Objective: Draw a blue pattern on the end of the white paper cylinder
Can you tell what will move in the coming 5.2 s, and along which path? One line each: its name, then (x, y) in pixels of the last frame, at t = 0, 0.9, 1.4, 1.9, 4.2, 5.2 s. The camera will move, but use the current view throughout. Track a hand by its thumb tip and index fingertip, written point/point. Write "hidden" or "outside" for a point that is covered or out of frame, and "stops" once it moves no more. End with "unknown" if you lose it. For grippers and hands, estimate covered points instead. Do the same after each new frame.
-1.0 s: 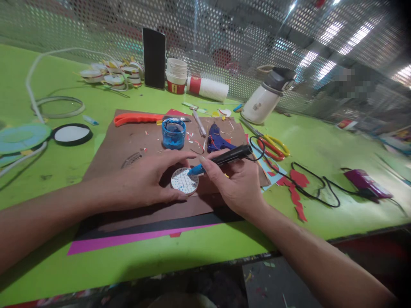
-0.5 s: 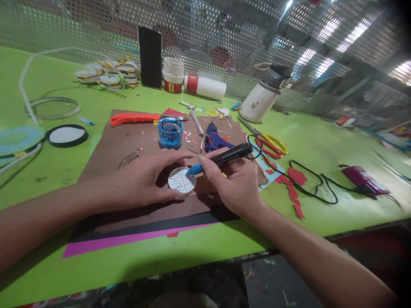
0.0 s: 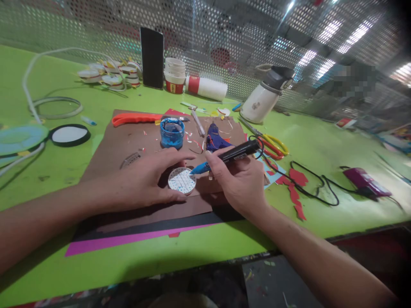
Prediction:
black marker with blue tip: (225, 158) (249, 143) (279, 124) (203, 87) (185, 73) (189, 79)
small jar of blue paint: (172, 133) (172, 133) (172, 133) (172, 133) (176, 87) (182, 93)
left hand: (186, 195)/(195, 161) (182, 196)/(193, 153) (157, 183)/(182, 156) (181, 199)/(192, 168) (182, 202)/(197, 165) (182, 194)/(175, 166)
right hand: (200, 153)/(204, 167) (220, 141)/(219, 133) (235, 125)/(244, 132) (188, 85)/(199, 112) (187, 84)/(195, 85) (201, 156)/(192, 151)

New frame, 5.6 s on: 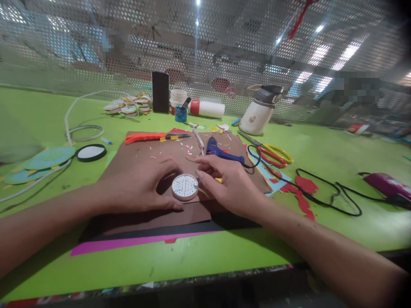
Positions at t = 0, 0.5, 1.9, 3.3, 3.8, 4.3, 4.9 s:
short white patterned paper cylinder: (182, 183) (184, 177) (184, 169) hidden (177, 164) (179, 167) (185, 164)
right hand: (195, 173)/(185, 165) (193, 168)/(186, 162) (188, 167)/(192, 170) (200, 156)/(197, 157) (194, 165)/(191, 158) (174, 174)/(188, 175) (181, 168)/(193, 172)

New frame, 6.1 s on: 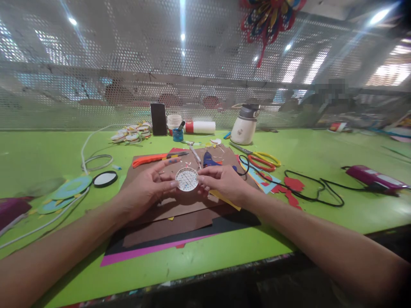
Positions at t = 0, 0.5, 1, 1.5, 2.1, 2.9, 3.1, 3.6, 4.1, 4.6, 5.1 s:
short white patterned paper cylinder: (187, 179) (187, 179) (186, 180) (186, 183) (187, 180) (191, 176) (193, 181) (190, 185) (192, 184) (189, 186) (184, 214)
left hand: (184, 186)/(181, 161) (186, 187)/(182, 159) (186, 186)/(185, 156) (187, 184)/(185, 166) (186, 180)/(185, 162) (189, 180)/(189, 169) (184, 164)/(190, 172) (184, 178)/(197, 178) (185, 175)/(202, 173) (182, 178)/(198, 174) (170, 217)/(198, 210)
right hand: (189, 181)/(189, 181) (189, 181)/(190, 182) (189, 182)/(191, 183) (189, 181)/(188, 182) (179, 196)/(178, 172) (187, 183)/(181, 177) (185, 191)/(181, 177) (187, 204)/(182, 175) (185, 201)/(188, 171) (186, 203)/(180, 173) (190, 251)/(163, 199)

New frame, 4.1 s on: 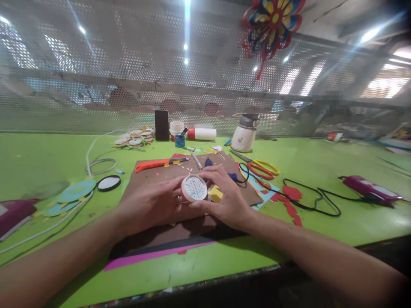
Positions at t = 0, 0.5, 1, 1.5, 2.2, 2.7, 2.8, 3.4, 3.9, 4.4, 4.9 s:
short white patterned paper cylinder: (194, 189) (191, 191) (186, 219) (149, 153) (153, 151) (178, 152) (178, 154) (179, 160) (156, 145) (158, 142) (161, 145)
scissors with red and yellow handles: (257, 165) (257, 165) (257, 165) (257, 165) (257, 165) (250, 161) (248, 159) (270, 140) (221, 173) (217, 181) (214, 190)
left hand: (188, 181)/(204, 179) (186, 183)/(200, 179) (175, 221)/(199, 215) (145, 157)/(151, 146) (154, 156)/(154, 145) (182, 157)/(185, 151) (182, 159)/(185, 153) (178, 163)/(187, 158) (148, 152)/(157, 137) (146, 147)/(155, 137) (152, 157)/(168, 137)
right hand: (186, 206)/(190, 177) (188, 208)/(182, 178) (192, 256)/(166, 203) (207, 155)/(207, 171) (247, 163)/(250, 157) (246, 172)/(245, 165) (245, 171)/(245, 165) (250, 154)/(249, 150) (216, 199)/(206, 184) unknown

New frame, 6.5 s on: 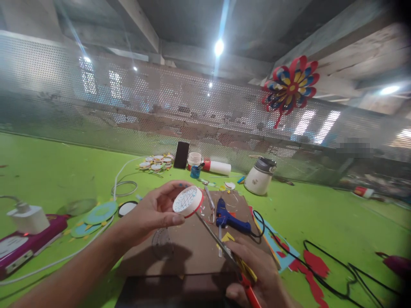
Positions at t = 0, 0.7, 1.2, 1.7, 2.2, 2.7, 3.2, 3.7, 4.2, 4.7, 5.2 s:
left hand: (184, 222)/(194, 190) (185, 221)/(195, 192) (184, 223)/(194, 191) (180, 229)/(191, 187) (178, 237)/(191, 187) (178, 238)/(194, 189) (178, 235)/(197, 191) (179, 230)/(197, 192) (180, 227)/(196, 194) (183, 224)/(197, 192) (182, 234)/(194, 189)
right hand: outside/(214, 249) outside/(219, 250) outside/(217, 249) (225, 300)/(220, 249) (221, 304)/(219, 251) outside/(220, 252) outside/(217, 252) outside/(221, 251) (219, 302)/(221, 253) (222, 300)/(220, 252) (223, 299)/(224, 252)

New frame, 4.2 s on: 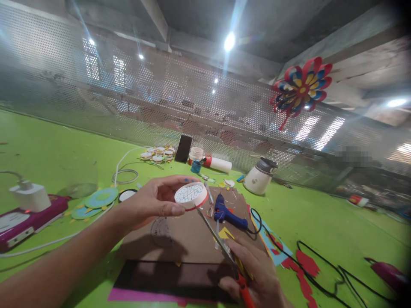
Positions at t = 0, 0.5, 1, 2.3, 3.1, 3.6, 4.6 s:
left hand: (185, 215)/(200, 186) (187, 213)/(201, 184) (186, 222)/(199, 180) (184, 225)/(200, 183) (183, 219)/(201, 181) stops
right hand: (214, 290)/(217, 245) (216, 288)/(216, 244) (216, 288)/(220, 245) (218, 295)/(218, 247) (218, 300)/(217, 248) outside/(215, 247) (216, 300)/(215, 249)

